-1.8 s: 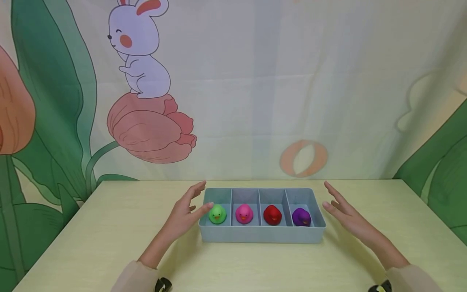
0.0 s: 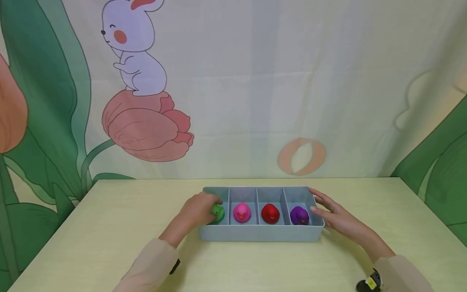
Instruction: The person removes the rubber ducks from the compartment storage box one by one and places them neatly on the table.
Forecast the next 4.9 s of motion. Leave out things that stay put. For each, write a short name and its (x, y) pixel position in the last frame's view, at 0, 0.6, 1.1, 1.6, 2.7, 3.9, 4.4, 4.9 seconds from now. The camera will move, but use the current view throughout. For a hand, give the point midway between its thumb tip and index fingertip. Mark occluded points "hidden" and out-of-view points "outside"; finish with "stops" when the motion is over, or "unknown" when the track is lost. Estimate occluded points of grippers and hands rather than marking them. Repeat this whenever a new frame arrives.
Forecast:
green rubber duck: (217, 213) (211, 204) (193, 197) (170, 198) (150, 207) stops
left hand: (220, 205) (217, 198) (197, 190) (174, 191) (158, 198) (162, 194) (183, 192) (210, 193)

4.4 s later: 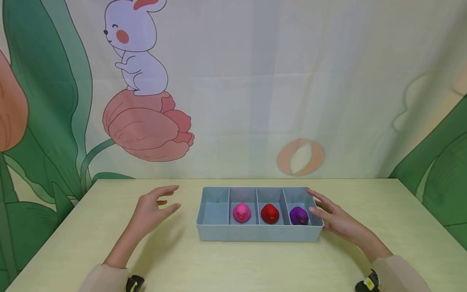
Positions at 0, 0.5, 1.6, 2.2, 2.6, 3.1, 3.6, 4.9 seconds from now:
pink rubber duck: (242, 213) (242, 213) (242, 213) (244, 213) (245, 213) (242, 209) (234, 203) (170, 201)
left hand: (183, 192) (210, 193) (247, 204) (245, 206) (245, 205) (244, 203) (236, 199) (175, 196)

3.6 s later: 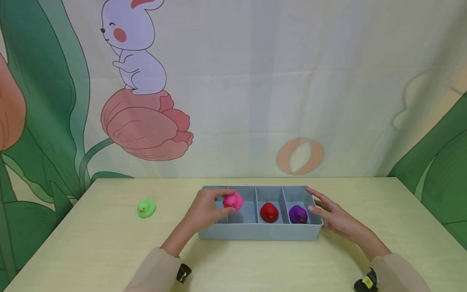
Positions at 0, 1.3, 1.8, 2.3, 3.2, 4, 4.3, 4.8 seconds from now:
pink rubber duck: (233, 202) (169, 201) (143, 203) (127, 204) (126, 210) stops
left hand: (235, 198) (174, 195) (149, 196) (134, 197) (134, 202) (135, 205) (135, 205) (137, 198)

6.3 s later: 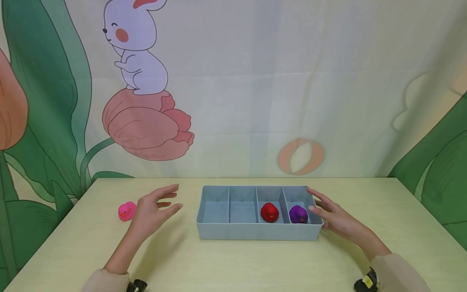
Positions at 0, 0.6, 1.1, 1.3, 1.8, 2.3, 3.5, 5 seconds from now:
red rubber duck: (269, 213) (269, 213) (269, 213) (269, 213) (269, 213) (272, 212) (272, 209) (236, 201)
left hand: (185, 191) (214, 191) (240, 195) (251, 197) (270, 201) (274, 204) (273, 203) (238, 196)

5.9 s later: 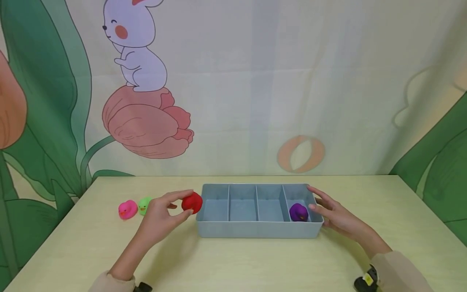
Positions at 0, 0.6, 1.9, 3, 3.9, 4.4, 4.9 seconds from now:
red rubber duck: (192, 203) (168, 207) (140, 225) stops
left hand: (196, 197) (173, 201) (149, 216) (149, 216) (180, 200) (209, 195) (247, 191)

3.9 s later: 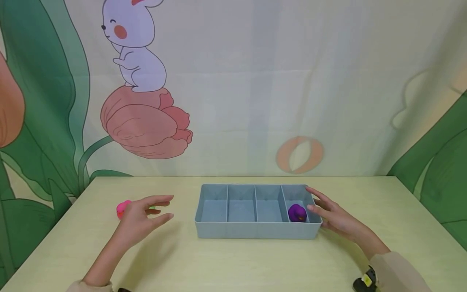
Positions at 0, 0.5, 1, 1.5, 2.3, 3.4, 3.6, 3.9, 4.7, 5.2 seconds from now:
purple rubber duck: (297, 213) (297, 213) (297, 213) (297, 213) (299, 213) (300, 206) (298, 203) (296, 195) (262, 190) (231, 189)
left hand: (178, 200) (207, 195) (246, 192) (278, 196) (300, 205) (297, 201) (296, 198) (293, 191) (261, 185) (233, 185)

